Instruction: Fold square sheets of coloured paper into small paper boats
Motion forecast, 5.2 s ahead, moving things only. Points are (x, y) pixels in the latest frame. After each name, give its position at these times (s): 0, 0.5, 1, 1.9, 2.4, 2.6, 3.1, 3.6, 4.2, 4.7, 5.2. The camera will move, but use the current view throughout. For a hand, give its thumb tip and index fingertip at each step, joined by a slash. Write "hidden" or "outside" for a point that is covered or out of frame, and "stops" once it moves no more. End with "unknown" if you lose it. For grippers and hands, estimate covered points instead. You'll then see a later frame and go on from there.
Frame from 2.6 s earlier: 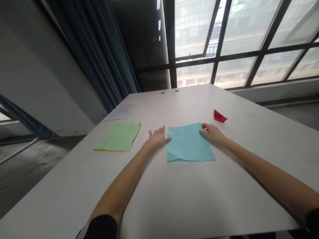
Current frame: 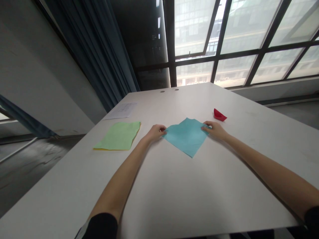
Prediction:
light blue paper sheet: (187, 136) (187, 139) (187, 140) (187, 141) (186, 141) (186, 141) (185, 140) (186, 138) (186, 133) (185, 127) (186, 132)
left hand: (165, 133)/(167, 133) (160, 135)/(168, 135) (165, 134)/(170, 136) (187, 146)/(183, 132) (172, 145)/(167, 129) (167, 145)/(163, 128) (164, 138)/(164, 130) (167, 138)/(167, 134) (166, 121)/(165, 124) (173, 123)/(159, 114) (177, 130)/(177, 126)
right hand: (203, 128)/(202, 128) (208, 131)/(201, 131) (207, 131)/(200, 133) (190, 141)/(187, 132) unknown

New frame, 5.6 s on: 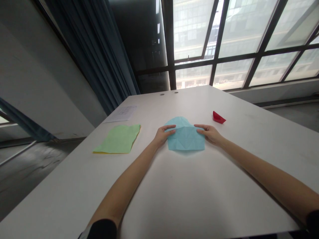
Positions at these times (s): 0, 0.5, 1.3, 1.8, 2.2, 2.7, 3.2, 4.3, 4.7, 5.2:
left hand: (176, 131)/(175, 126) (178, 132)/(178, 127) (183, 134)/(183, 128) (184, 136)/(184, 130) (180, 132)/(179, 126) (176, 129)/(175, 125) (177, 130)/(176, 126) (180, 131)/(180, 129) (184, 137)/(185, 136) (186, 140)/(186, 139)
right hand: (198, 131)/(194, 127) (195, 130)/(194, 127) (190, 137)/(188, 127) (190, 134)/(190, 128) (192, 131)/(192, 123) (197, 128)/(195, 124) (196, 129)/(193, 126) (194, 132)/(195, 132) (196, 127)/(197, 128) (195, 128)/(196, 129)

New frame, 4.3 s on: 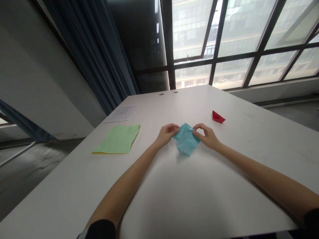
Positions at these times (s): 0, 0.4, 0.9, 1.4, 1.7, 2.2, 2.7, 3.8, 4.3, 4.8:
light blue paper sheet: (186, 138) (190, 135) (189, 135) (189, 137) (187, 141) (185, 145) (183, 140) (188, 139) (185, 140) (186, 143)
left hand: (180, 131)/(179, 128) (184, 137)/(184, 136) (186, 140)/(185, 139) (181, 134)/(182, 136) (181, 138)/(181, 127) (182, 133)/(180, 134) (178, 130)/(175, 133) (184, 135)/(181, 133) (179, 134)/(178, 131) (184, 144)/(186, 143)
right hand: (193, 132)/(194, 132) (196, 127)/(196, 128) (195, 128)/(196, 129) (194, 130)/(195, 127) (191, 135)/(189, 129) (189, 135)/(187, 131) (195, 131)/(189, 128) (193, 130)/(193, 129) (190, 134)/(189, 131) (190, 137)/(187, 137)

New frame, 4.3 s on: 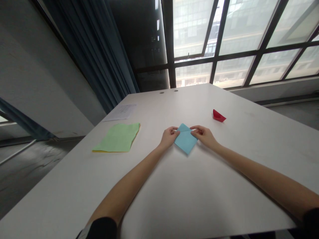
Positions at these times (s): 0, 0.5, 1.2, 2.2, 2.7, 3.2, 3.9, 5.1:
left hand: (180, 132)/(179, 130) (185, 142)/(186, 141) (189, 150)/(184, 134) (176, 140)/(175, 132) (177, 140)/(177, 132) (177, 140)/(178, 132) (184, 143)/(181, 141) (177, 138)/(178, 131)
right hand: (191, 133)/(190, 130) (191, 135)/(188, 136) (189, 143)/(188, 141) (191, 140)/(190, 132) (191, 139)/(191, 132) (194, 138)/(192, 137) (191, 142)/(190, 139) (192, 141)/(190, 139)

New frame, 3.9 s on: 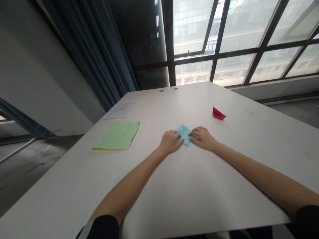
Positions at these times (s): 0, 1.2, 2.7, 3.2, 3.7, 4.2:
left hand: (183, 140)/(180, 138) (177, 136)/(178, 129) (187, 142)/(178, 139) (186, 141)/(174, 137) (179, 135)/(175, 132) (178, 135)/(175, 125)
right hand: (191, 139)/(189, 136) (191, 138)/(190, 136) (191, 138)/(191, 135) (191, 138)/(191, 135) (191, 138)/(191, 135) (191, 137)/(192, 124)

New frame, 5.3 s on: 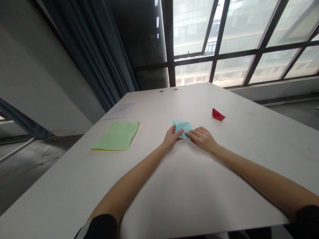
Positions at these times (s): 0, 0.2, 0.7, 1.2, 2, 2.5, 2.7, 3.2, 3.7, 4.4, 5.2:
light blue paper sheet: (183, 129) (184, 132) (184, 136) (185, 139) (184, 138) (182, 138) (181, 138) (184, 140) (183, 140) (185, 138) (185, 135)
left hand: (182, 129)/(182, 127) (182, 133)/(182, 131) (177, 137)/(179, 129) (175, 138)/(180, 138) (186, 144)/(179, 140) (174, 135)/(174, 133) (174, 135)/(177, 133) (178, 138)/(179, 138) (182, 141)/(181, 137) (180, 137)/(180, 131) (186, 133)/(183, 132)
right hand: (190, 137)/(185, 135) (188, 144)/(185, 136) (192, 136)/(190, 132) (196, 137)/(191, 137) (189, 140)/(189, 136) (190, 141)/(183, 142) (191, 141)/(184, 142) (190, 141)/(186, 139) (190, 141)/(184, 142) (192, 140)/(185, 140) (186, 138)/(185, 133)

